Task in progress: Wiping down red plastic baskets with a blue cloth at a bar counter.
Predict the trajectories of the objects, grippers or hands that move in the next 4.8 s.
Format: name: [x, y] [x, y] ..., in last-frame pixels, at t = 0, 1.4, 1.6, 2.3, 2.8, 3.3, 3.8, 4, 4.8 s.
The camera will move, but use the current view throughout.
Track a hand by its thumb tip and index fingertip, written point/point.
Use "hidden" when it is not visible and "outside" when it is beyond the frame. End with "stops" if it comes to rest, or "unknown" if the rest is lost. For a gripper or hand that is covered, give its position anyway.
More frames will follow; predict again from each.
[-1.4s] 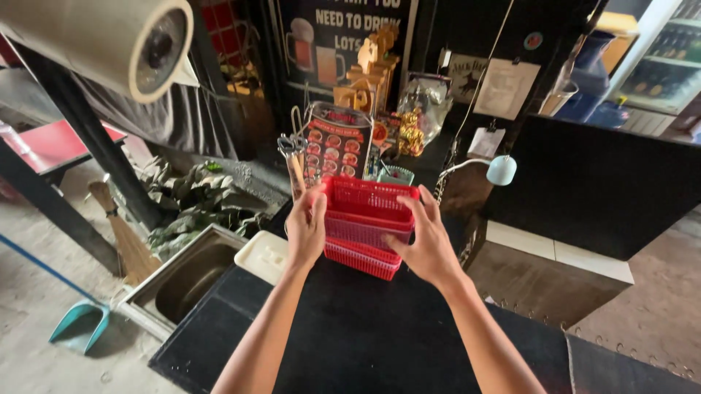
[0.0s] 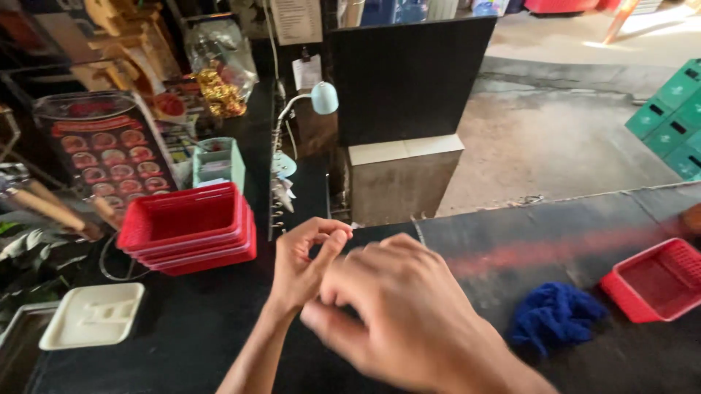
red plastic basket: [660, 281] [660, 281] [660, 281] [660, 281] [583, 260] [585, 271] [553, 263] [566, 271] [559, 269]
blue cloth: [555, 315] [593, 309] [645, 313] outside [681, 283] [689, 305] [680, 322] outside outside
left hand: [342, 233]/[348, 230] [562, 319]/[550, 294] [585, 312]/[586, 289] [628, 277]/[620, 244] [597, 319]/[601, 315] [641, 352]/[634, 323] [555, 281]/[573, 281] [576, 292]/[587, 281] [574, 296]/[581, 278]
right hand: [309, 323]/[336, 308] [583, 308]/[585, 292] [607, 317]/[609, 272] [669, 281]/[681, 250] [626, 337]/[625, 325] [624, 353]/[613, 335] [631, 367]/[614, 336] [627, 383]/[610, 294] [603, 339]/[591, 315]

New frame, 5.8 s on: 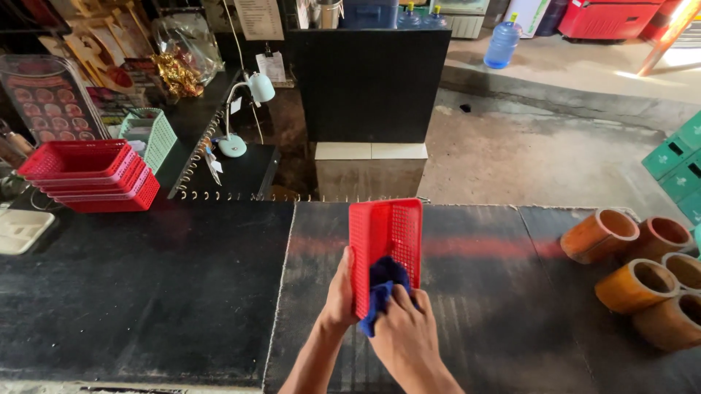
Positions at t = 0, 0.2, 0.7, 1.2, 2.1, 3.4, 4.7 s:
red plastic basket: [386, 256] [380, 250] [378, 252] [376, 245] [384, 240] [366, 244] [368, 241]
blue cloth: [383, 288] [375, 294] [379, 282] [376, 279] [384, 280] [388, 307] [358, 284]
left hand: [346, 248]/[386, 247] [335, 247]/[381, 247] [343, 249]/[380, 250] [346, 237]/[371, 230] [350, 232]/[375, 221] [324, 234]/[366, 230] [323, 240]/[367, 238]
right hand: [369, 321]/[377, 310] [348, 340]/[360, 308] [365, 318]/[361, 298] [362, 319]/[363, 297] [360, 318]/[361, 293] [395, 326]/[399, 317] [333, 322]/[349, 279]

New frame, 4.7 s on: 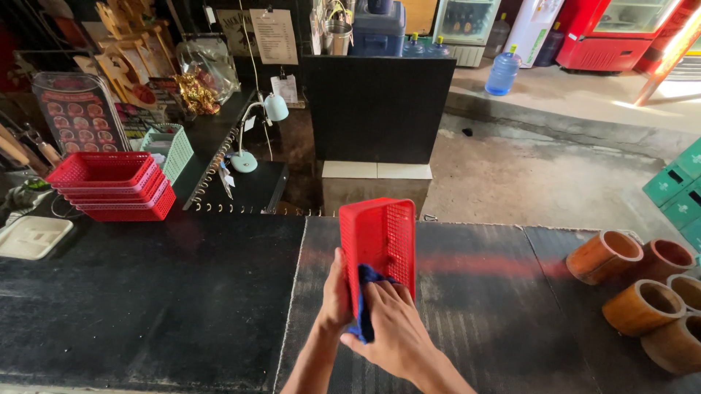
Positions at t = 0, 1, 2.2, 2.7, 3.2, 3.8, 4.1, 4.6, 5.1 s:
red plastic basket: [379, 254] [375, 258] [380, 263] [383, 263] [376, 265] [369, 270] [357, 263] [367, 266] [364, 273]
blue cloth: [369, 297] [370, 301] [374, 309] [369, 309] [365, 314] [367, 328] [391, 275] [362, 310] [346, 326]
left hand: [335, 253]/[377, 252] [334, 256]/[372, 251] [338, 260]/[378, 261] [341, 262]/[379, 253] [344, 272]/[363, 257] [337, 282]/[366, 258] [326, 265]/[354, 260] [338, 275]/[352, 257] [330, 287]/[357, 266]
right hand: [344, 334]/[360, 291] [350, 335]/[361, 300] [343, 349]/[363, 291] [335, 354]/[371, 299] [340, 353]/[363, 318] [360, 349]/[378, 325] [364, 318]/[373, 284] [364, 331]/[368, 318] [346, 342]/[350, 323]

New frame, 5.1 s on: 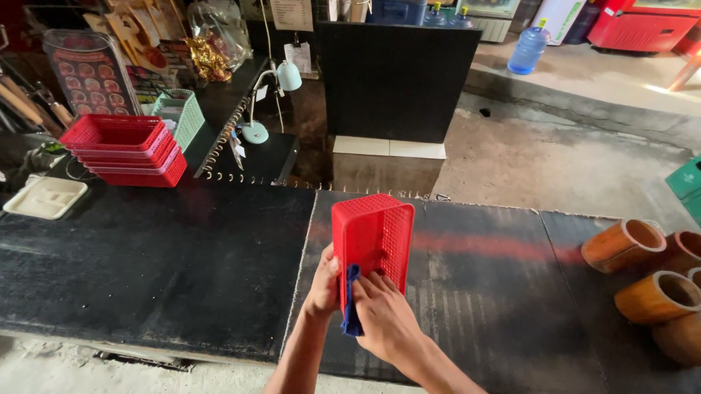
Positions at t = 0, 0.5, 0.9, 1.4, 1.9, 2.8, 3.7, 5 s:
red plastic basket: [372, 250] [375, 253] [357, 251] [381, 251] [385, 254] [399, 264] [412, 252] [419, 255]
blue cloth: [352, 300] [359, 306] [436, 277] [368, 303] [389, 302] [475, 273] [408, 282] [423, 283]
left hand: [337, 261]/[366, 242] [338, 267]/[370, 247] [324, 251]/[360, 236] [347, 273]/[367, 253] [369, 257]/[370, 234] [382, 277]/[366, 242] [380, 267]/[372, 237] [389, 264]/[380, 237]
right hand: [351, 316]/[356, 297] [354, 319]/[362, 304] [390, 300]/[409, 273] [365, 323]/[363, 302] [383, 318]/[374, 299] [482, 267]/[484, 259] [395, 308]/[398, 281] [384, 295]/[383, 280]

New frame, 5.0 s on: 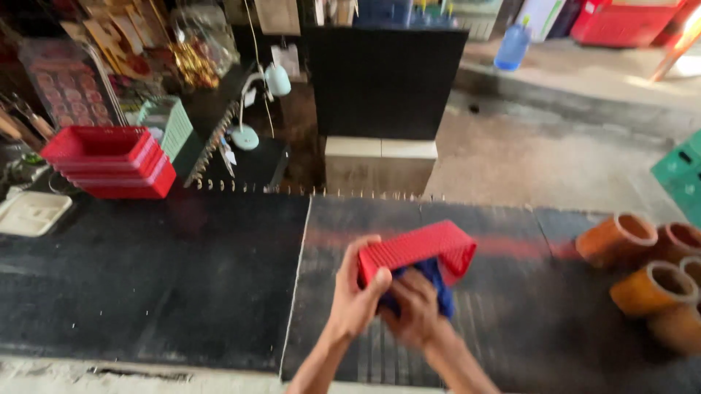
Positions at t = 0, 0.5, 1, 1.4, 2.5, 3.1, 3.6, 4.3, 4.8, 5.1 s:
red plastic basket: [417, 257] [418, 263] [405, 258] [403, 230] [376, 252] [386, 267] [392, 271] [378, 262] [355, 239] [390, 251]
blue cloth: [422, 285] [434, 293] [408, 283] [412, 269] [377, 303] [390, 305] [393, 294] [386, 284] [441, 287] [397, 283]
left hand: [387, 269]/[376, 240] [390, 274]/[378, 245] [379, 268]/[364, 243] [391, 282]/[348, 236] [374, 243]/[352, 239] [369, 272]/[354, 254] [358, 263]/[356, 253] [352, 267]/[355, 255] [293, 256]/[345, 246] [334, 265]/[381, 258]
right hand: [383, 299]/[381, 284] [387, 305]/[384, 288] [376, 317]/[376, 292] [398, 281]/[399, 262] [382, 316]/[375, 300] [392, 313]/[385, 299] [394, 309]/[388, 291] [377, 276]/[385, 259] [478, 281]/[457, 256] [374, 296]/[422, 258]

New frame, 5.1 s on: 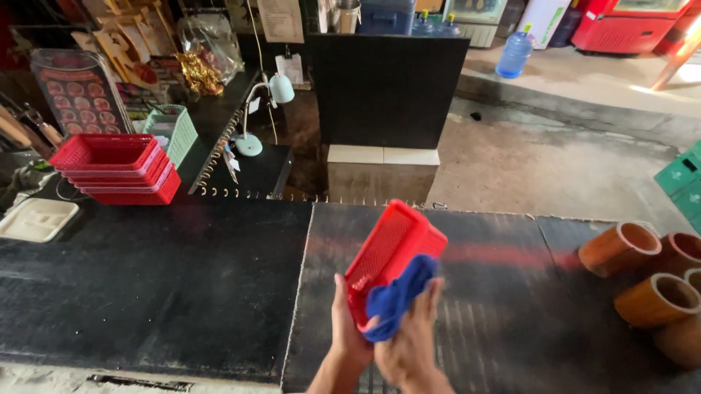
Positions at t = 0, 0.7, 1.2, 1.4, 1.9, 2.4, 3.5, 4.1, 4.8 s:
red plastic basket: [392, 263] [403, 278] [409, 303] [400, 311] [376, 270] [372, 294] [381, 322] [395, 311] [385, 304]
blue cloth: [399, 295] [459, 276] [478, 310] [453, 304] [399, 279] [453, 245] [407, 282] [429, 271] [399, 246]
left hand: [336, 276]/[383, 269] [346, 283]/[393, 283] [345, 282]/[370, 287] [351, 277]/[363, 282] [359, 288]/[390, 277] [346, 287]/[354, 310] [321, 313]/[321, 336] [332, 280]/[352, 297] [346, 268]/[369, 273]
right hand: [376, 308]/[423, 270] [428, 284]/[432, 281] [467, 254]/[446, 251] [448, 251]/[434, 257] [381, 308]/[386, 283] [447, 261]/[438, 246] [403, 291]/[401, 282] [444, 261]/[423, 272] [431, 251]/[406, 231]

